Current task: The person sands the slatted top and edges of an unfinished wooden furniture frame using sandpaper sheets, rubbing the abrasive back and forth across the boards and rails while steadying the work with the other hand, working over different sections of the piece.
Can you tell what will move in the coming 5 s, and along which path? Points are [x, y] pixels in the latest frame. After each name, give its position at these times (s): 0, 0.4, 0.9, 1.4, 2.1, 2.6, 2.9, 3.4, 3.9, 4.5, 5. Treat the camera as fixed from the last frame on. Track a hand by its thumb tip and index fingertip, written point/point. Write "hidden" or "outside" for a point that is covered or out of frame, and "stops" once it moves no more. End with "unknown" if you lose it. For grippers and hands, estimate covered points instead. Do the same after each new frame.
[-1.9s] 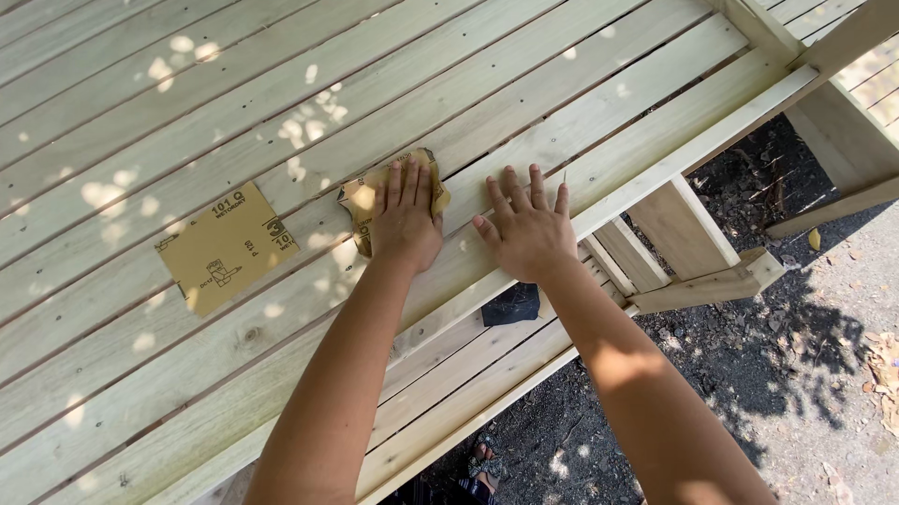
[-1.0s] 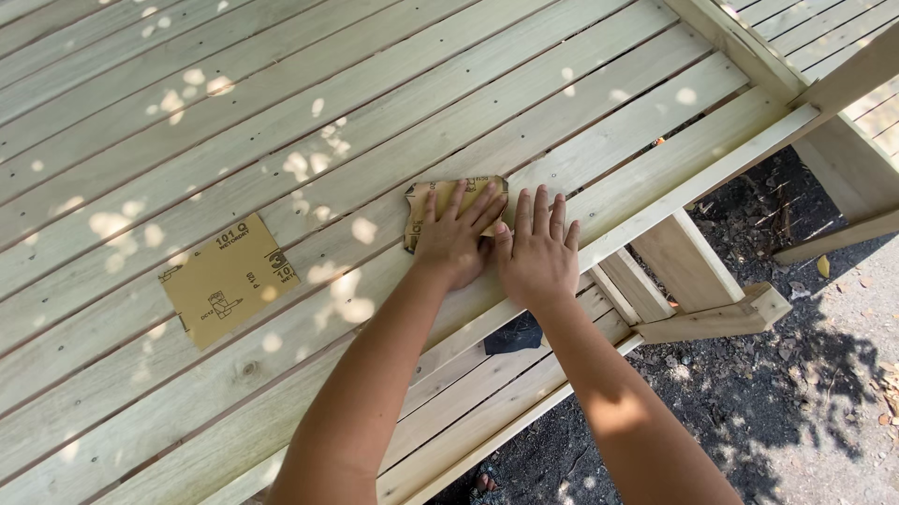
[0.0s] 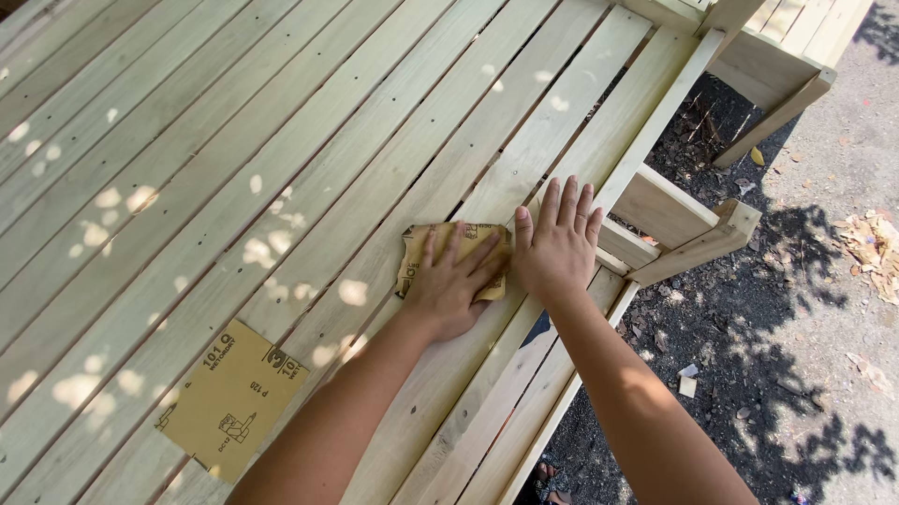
folded worn tan sandpaper: [452, 261] [463, 250] [487, 230] [489, 216] [474, 225] [472, 231] [465, 213] [454, 216] [463, 234] [464, 244] [456, 237]
left hand: [487, 304]/[504, 253] [511, 283]/[512, 227] [547, 246]/[542, 187] [543, 230]/[537, 174] [529, 228]/[511, 177] [527, 238]/[506, 186] [519, 207]/[486, 170] [506, 201]/[465, 167] [514, 215]/[480, 183] [506, 214]/[472, 187] [499, 211]/[467, 185]
right hand: [520, 208]/[559, 178] [521, 209]/[558, 181] [520, 207]/[555, 178] [518, 212]/[550, 181] [518, 212]/[553, 180] [507, 217]/[540, 181] [521, 196]/[539, 152] [500, 202]/[501, 154] [499, 199]/[502, 149] [509, 195]/[493, 145] [505, 200]/[485, 155]

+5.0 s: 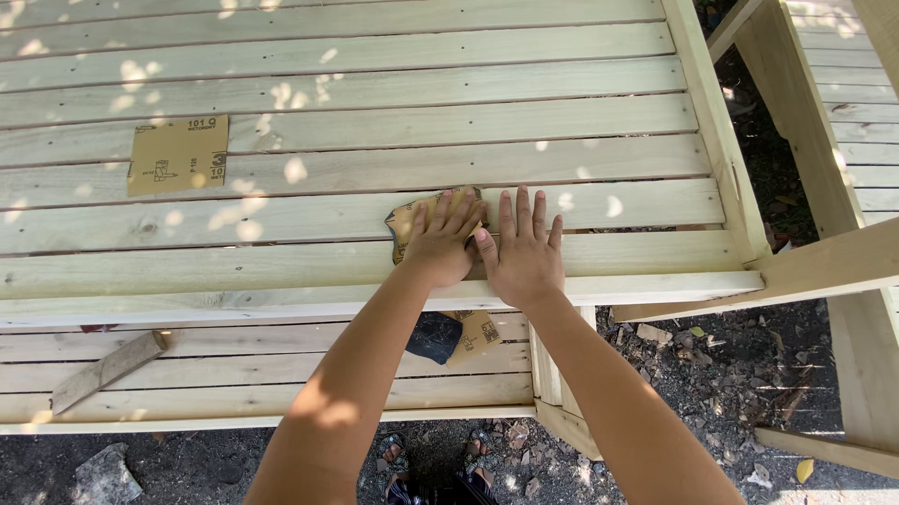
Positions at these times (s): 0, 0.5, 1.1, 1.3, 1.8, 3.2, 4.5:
folded worn tan sandpaper: [434, 226] [436, 216] [424, 208] [424, 229] [420, 218] [441, 211] [493, 231]
left hand: [481, 241]/[484, 202] [482, 234]/[483, 193] [472, 222]/[463, 183] [468, 244]/[465, 202] [430, 251]/[411, 204] [404, 257]/[402, 193] [420, 204]/[402, 171]
right hand: [479, 232]/[508, 192] [479, 231]/[509, 193] [485, 230]/[516, 193] [471, 243]/[483, 199] [458, 255]/[457, 246] [419, 249]/[417, 201] [453, 254]/[450, 210]

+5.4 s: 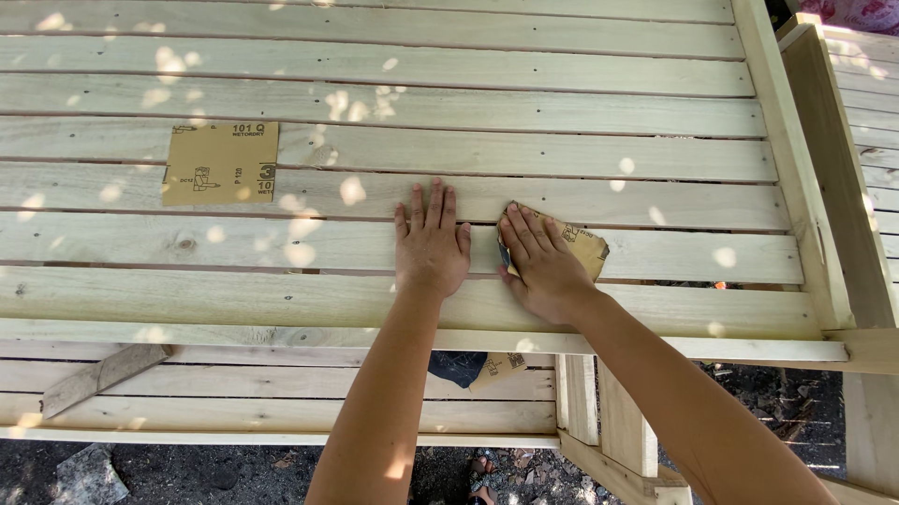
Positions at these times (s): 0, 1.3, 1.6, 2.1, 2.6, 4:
folded worn tan sandpaper: [553, 248] [497, 228] [479, 224] [447, 218] [412, 217] [373, 252]
left hand: [465, 223]/[447, 185] [410, 223]/[393, 185] [398, 225]/[383, 189] [353, 221]/[335, 185] [324, 212]/[298, 175] [307, 213]/[286, 169]
right hand: [500, 266]/[504, 216] [439, 247]/[446, 199] [424, 237]/[428, 190] [387, 225]/[395, 179] [348, 233]/[361, 187] [311, 276]/[315, 222]

